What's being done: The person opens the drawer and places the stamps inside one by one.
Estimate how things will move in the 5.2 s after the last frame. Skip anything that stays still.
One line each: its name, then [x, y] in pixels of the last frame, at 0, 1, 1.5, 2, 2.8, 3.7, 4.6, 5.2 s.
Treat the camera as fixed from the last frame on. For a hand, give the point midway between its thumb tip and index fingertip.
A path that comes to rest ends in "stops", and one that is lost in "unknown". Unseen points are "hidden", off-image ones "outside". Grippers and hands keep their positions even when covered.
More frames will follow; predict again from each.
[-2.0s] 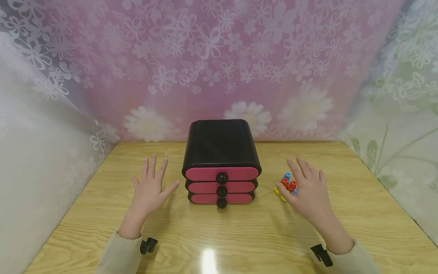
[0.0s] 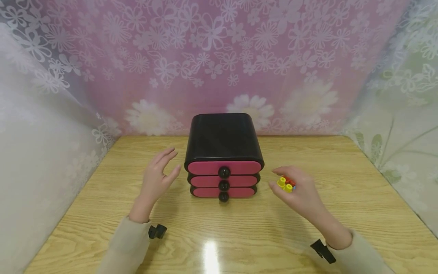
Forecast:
pink drawer with black knob: [224, 167] [224, 167] [224, 167] [224, 167] [224, 167] [224, 169] [225, 186] [225, 198]
left hand: [185, 158] [198, 141] [205, 143] stops
right hand: [276, 179] [241, 187] [234, 181] [231, 178] [228, 176] [228, 175] [229, 195] [229, 209]

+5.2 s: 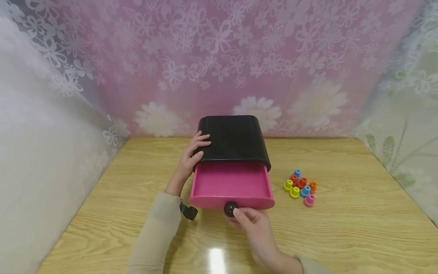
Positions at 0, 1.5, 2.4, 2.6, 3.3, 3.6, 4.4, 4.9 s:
right hand: [236, 210] [249, 231] [292, 186] [300, 181] [316, 172] [317, 177] [315, 184] [316, 186]

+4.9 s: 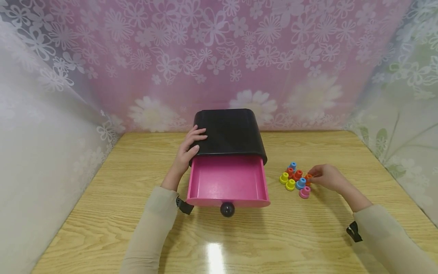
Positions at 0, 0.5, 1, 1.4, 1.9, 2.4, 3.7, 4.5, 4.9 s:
orange stamp: [308, 180] [310, 172] [304, 165] [299, 162] [283, 161] [260, 164] [211, 181] [210, 186] [210, 186]
right hand: [312, 178] [315, 170] [311, 164] [305, 160] [290, 159] [266, 163] [215, 179] [213, 185] [215, 182]

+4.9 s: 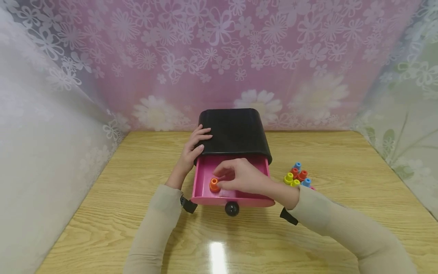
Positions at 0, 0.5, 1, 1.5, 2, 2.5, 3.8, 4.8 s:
right hand: [220, 181] [238, 174] [268, 166] [296, 163] [311, 162] [312, 175] [311, 183] [312, 182]

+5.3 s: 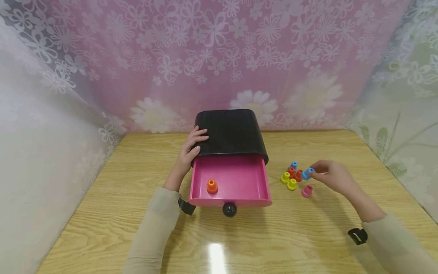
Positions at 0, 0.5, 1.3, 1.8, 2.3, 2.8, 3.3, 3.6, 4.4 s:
blue stamp: [308, 174] [306, 170] [288, 169] [265, 171] [247, 175] [243, 178] [243, 182] stops
right hand: [313, 172] [313, 168] [294, 162] [272, 167] [253, 172] [248, 177] [247, 182] stops

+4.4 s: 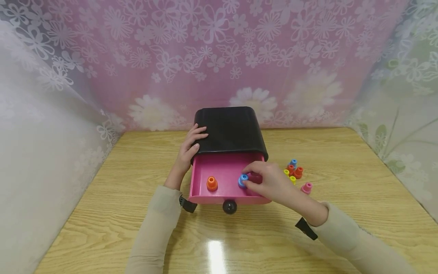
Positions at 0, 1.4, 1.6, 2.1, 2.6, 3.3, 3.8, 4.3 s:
pink drawer with black knob: [230, 197] [230, 197] [230, 197] [230, 197] [230, 197] [231, 198] [230, 192] [230, 178]
right hand: [246, 181] [245, 214] [242, 223] [239, 225] [236, 216] [235, 208] [234, 201] [233, 187]

